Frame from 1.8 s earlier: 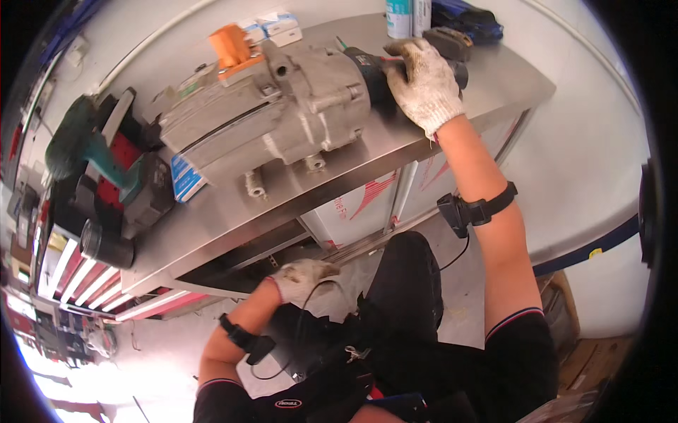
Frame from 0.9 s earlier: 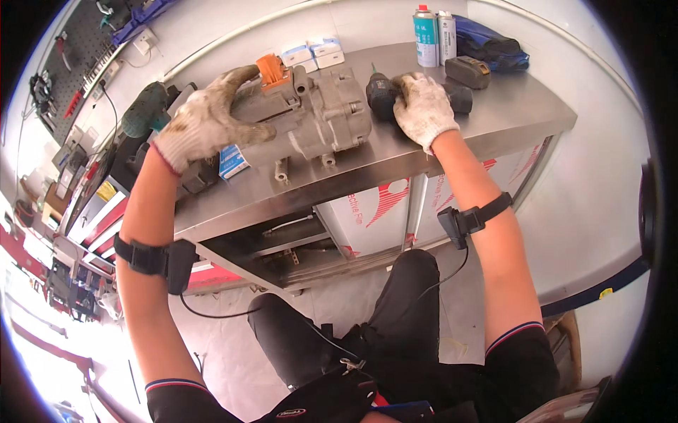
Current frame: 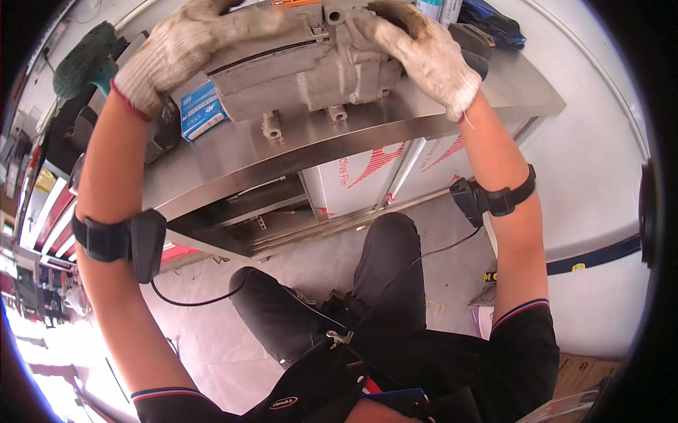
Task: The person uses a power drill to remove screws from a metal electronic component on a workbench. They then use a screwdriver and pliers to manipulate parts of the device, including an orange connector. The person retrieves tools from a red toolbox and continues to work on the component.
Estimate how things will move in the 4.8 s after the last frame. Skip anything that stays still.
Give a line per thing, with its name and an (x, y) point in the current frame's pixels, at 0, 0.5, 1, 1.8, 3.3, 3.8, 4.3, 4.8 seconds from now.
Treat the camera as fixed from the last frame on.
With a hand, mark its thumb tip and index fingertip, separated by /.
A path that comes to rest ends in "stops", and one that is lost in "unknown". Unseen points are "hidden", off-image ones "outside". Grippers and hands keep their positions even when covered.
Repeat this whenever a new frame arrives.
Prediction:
grey metal compressor with orange connector: (304, 59) (302, 62) (294, 42) (298, 62) (307, 75) (313, 78) stops
blue and black cordless drill with green bit: (450, 55) (450, 55) (450, 55) (450, 55) (435, 46) (537, 282) (466, 300) (476, 287)
left hand: (269, 26)/outside (216, 16)/(240, 13) (220, 34)/(207, 11) (265, 84)/(205, 24) (270, 118)/(223, 47) (306, 11)/outside (319, 33)/(328, 21) (324, 31)/(329, 18)
right hand: (369, 31)/(381, 10) (361, 20)/(348, 15) (362, 27)/(387, 14) (353, 63)/(384, 15) (451, 54)/(441, 31) (509, 277)/(514, 254) (423, 320)/(427, 296) (446, 304)/(444, 285)

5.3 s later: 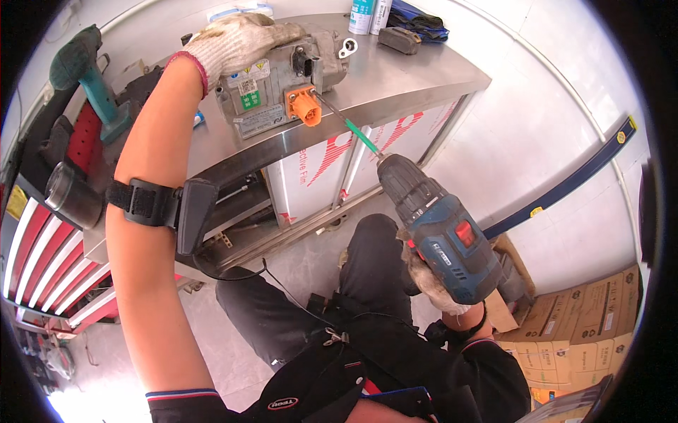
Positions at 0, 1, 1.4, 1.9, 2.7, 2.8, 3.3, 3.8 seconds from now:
blue and black cordless drill with green bit: (445, 235) (437, 243) (430, 241) (439, 229) (448, 232) (444, 230) (414, 248) (408, 249)
left hand: (303, 41)/(277, 31) (302, 38)/(280, 27) (308, 85)/(323, 78) (310, 93)/(320, 88) (305, 86)/(313, 86) (304, 86)/(313, 87) (309, 60)/(320, 59) (183, 127)/(184, 114)
right hand: (420, 254)/(411, 237) (437, 246)/(412, 235) (431, 228)/(415, 223) (421, 253)/(410, 230) (413, 259)/(410, 230) (411, 259)/(409, 230) (401, 271)/(400, 223) (393, 273)/(392, 228)

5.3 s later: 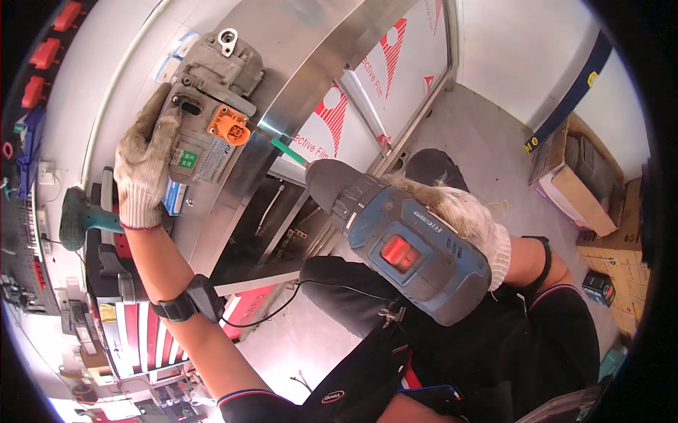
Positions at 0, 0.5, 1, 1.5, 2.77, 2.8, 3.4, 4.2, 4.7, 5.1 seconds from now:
grey metal compressor with orange connector: (210, 108) (209, 108) (193, 116) (193, 116) (193, 116) (193, 116) (205, 114) stops
blue and black cordless drill with green bit: (405, 243) (404, 244) (409, 235) (442, 214) (434, 221) (434, 220) (436, 216) (435, 227) (435, 220) (439, 211)
left hand: (172, 111)/(166, 92) (174, 112)/(162, 92) (242, 110)/(241, 92) (254, 116)/(249, 103) (170, 187)/(148, 171) (166, 184)/(141, 167) (179, 130)/(158, 104) (172, 133)/(157, 112) (240, 162)/(262, 134) (234, 138)/(253, 119)
right hand: (400, 281)/(374, 197) (403, 285)/(376, 198) (411, 282)/(386, 193) (424, 241)/(407, 204) (443, 175)/(402, 197) (442, 175)/(400, 197) (429, 187)/(403, 198) (441, 199)/(402, 199) (435, 189)/(413, 211) (431, 187)/(426, 202)

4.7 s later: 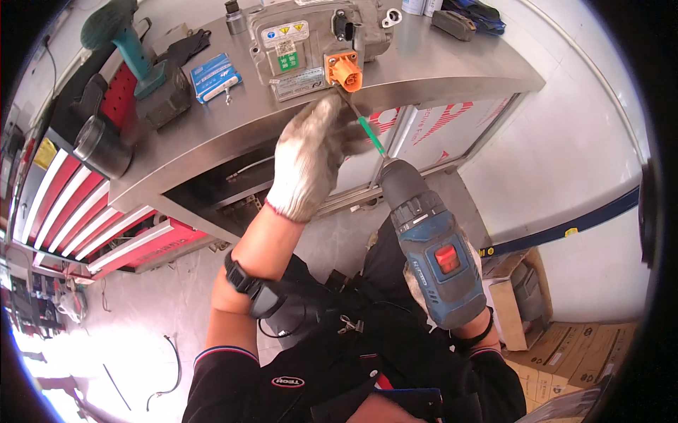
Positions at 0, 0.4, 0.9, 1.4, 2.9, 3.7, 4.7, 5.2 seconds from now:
grey metal compressor with orange connector: (316, 44) (316, 44) (316, 44) (316, 44) (316, 44) (316, 47) (316, 52) (333, 38)
blue and black cordless drill with green bit: (438, 250) (440, 245) (470, 265) (475, 251) (461, 214) (464, 227) (475, 237) (466, 237)
small silver screw: (337, 87) (337, 80) hidden hidden hidden (219, 107) stops
left hand: (328, 103)/(347, 99) (325, 82)/(347, 82) (322, 83)/(339, 81) (320, 74)/(335, 78) (225, 97)/(208, 98) outside (336, 13)/(309, 1) (323, 63)/(343, 47)
right hand: (452, 226)/(421, 235) (446, 224)/(432, 234) (462, 243)/(440, 242) (463, 253)/(439, 236) (425, 250)/(434, 216) (426, 251)/(437, 205) (460, 243)/(444, 210) (426, 259)/(425, 226)

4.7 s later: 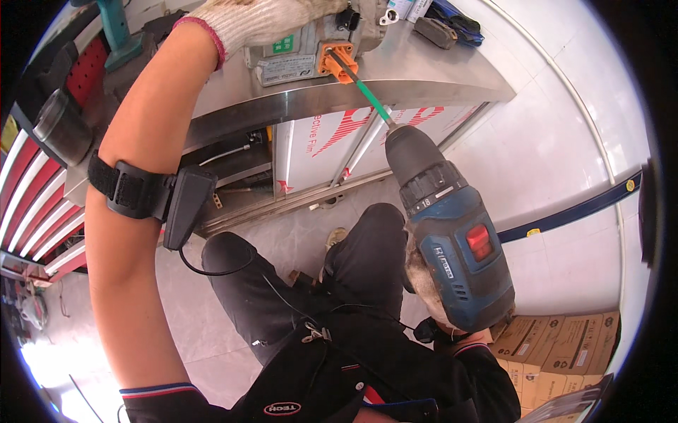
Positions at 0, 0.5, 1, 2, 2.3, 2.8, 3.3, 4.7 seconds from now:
grey metal compressor with orange connector: (315, 38) (355, 23) (355, 23) (355, 23) (355, 23) (329, 28) (323, 30) (312, 32)
blue and black cordless drill with green bit: (456, 235) (445, 235) (455, 237) (476, 234) (474, 233) (462, 214) (464, 211) (471, 221)
small silver screw: (328, 51) (331, 53) (327, 56) (196, 74) (195, 73) hidden hidden hidden
left hand: (341, 3)/outside (317, 51)/(342, 37) (318, 56)/(330, 43) (196, 66)/(192, 63) (190, 61)/(190, 57) outside (368, 0)/outside (372, 4)/(337, 1)
right hand: (442, 241)/(423, 209) (406, 257)/(403, 224) (414, 262)/(418, 227) (450, 252)/(449, 220) (432, 253)/(450, 224) (418, 244)/(430, 207) (414, 241)/(419, 212) (424, 245)/(422, 210)

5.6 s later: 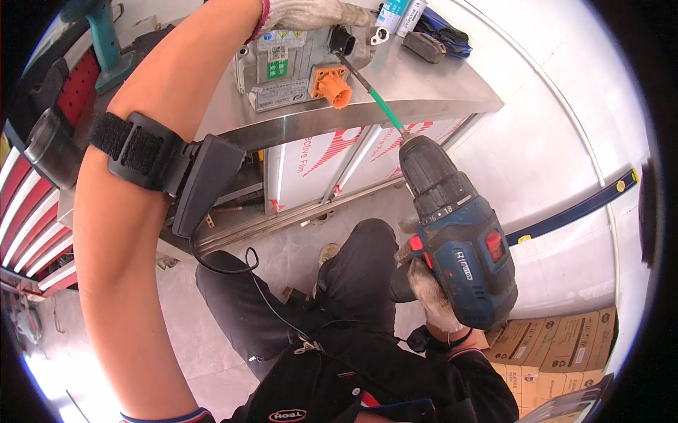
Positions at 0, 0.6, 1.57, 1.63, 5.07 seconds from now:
grey metal compressor with orange connector: (303, 55) (295, 59) (292, 64) (291, 64) (318, 52)
blue and black cordless drill with green bit: (464, 241) (453, 250) (468, 261) (467, 260) hidden
left hand: (369, 25)/(328, 18) (378, 38)/(326, 4) (368, 31)/(336, 22) (368, 31)/(338, 21) (57, 310)/(53, 308)
right hand: (405, 260)/(413, 226) (412, 269)/(414, 239) (429, 268)/(432, 243) (428, 266)/(432, 241) unknown

